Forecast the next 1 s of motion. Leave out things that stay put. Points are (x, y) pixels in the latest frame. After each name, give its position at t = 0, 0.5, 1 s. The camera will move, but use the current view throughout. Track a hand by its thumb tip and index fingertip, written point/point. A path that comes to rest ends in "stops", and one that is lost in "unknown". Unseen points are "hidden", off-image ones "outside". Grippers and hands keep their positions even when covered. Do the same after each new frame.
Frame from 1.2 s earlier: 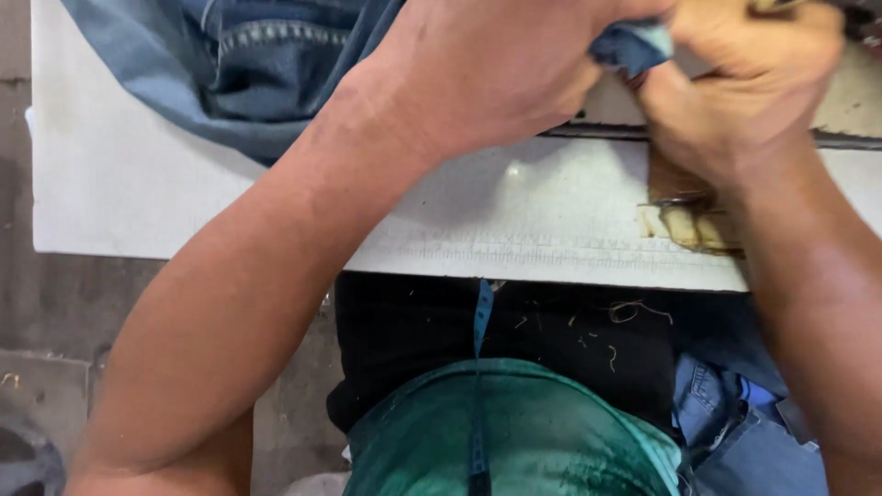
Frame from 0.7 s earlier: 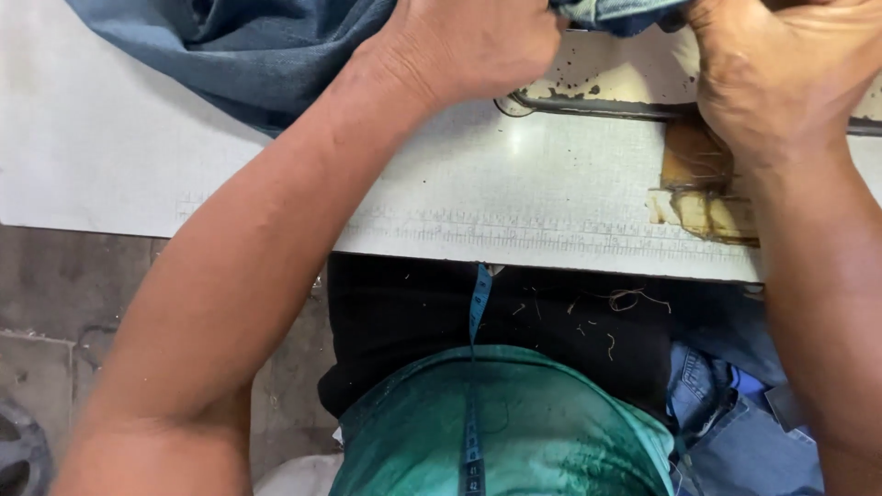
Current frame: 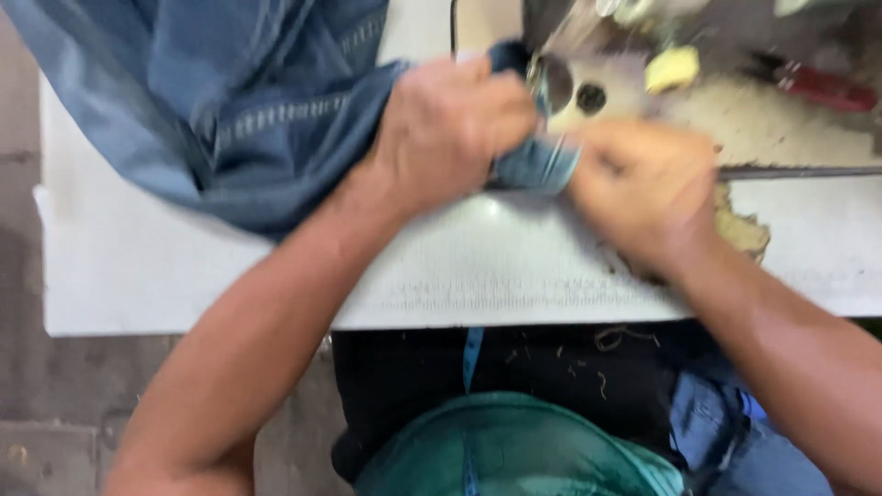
blue denim jeans: (262, 96) (239, 83) (266, 91)
left hand: (532, 119)/(523, 126) (504, 124)/(528, 123) (523, 127)/(545, 95)
right hand: (558, 149)/(552, 145) (536, 182)/(533, 160) (571, 66)/(575, 70)

